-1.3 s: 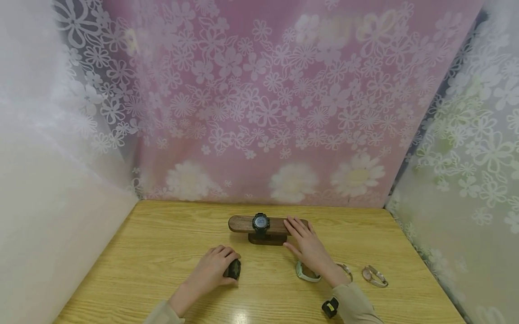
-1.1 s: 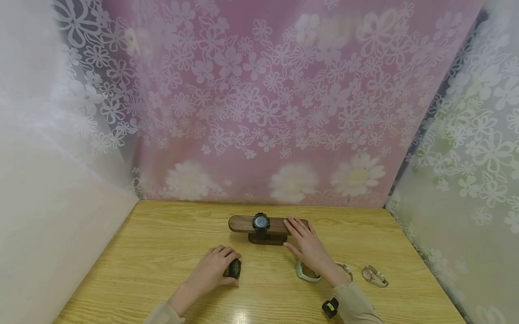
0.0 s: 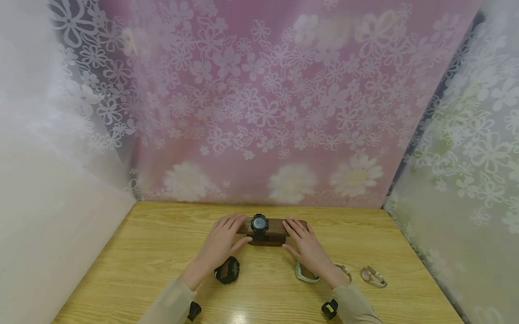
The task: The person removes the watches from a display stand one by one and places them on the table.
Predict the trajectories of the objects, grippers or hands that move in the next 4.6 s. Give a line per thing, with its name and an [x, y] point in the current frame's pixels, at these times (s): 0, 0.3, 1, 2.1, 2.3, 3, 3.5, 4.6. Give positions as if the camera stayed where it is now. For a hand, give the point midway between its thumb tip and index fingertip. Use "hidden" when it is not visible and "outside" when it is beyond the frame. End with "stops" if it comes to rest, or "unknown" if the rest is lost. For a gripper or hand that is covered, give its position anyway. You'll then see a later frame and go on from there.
black digital watch with round face: [259, 223] [259, 223] [260, 225] [249, 223] [245, 223] [233, 223] [225, 224] [205, 243]
left hand: [255, 227] [261, 219] [269, 224] [259, 223] [255, 223] [244, 224] [235, 224] [215, 242]

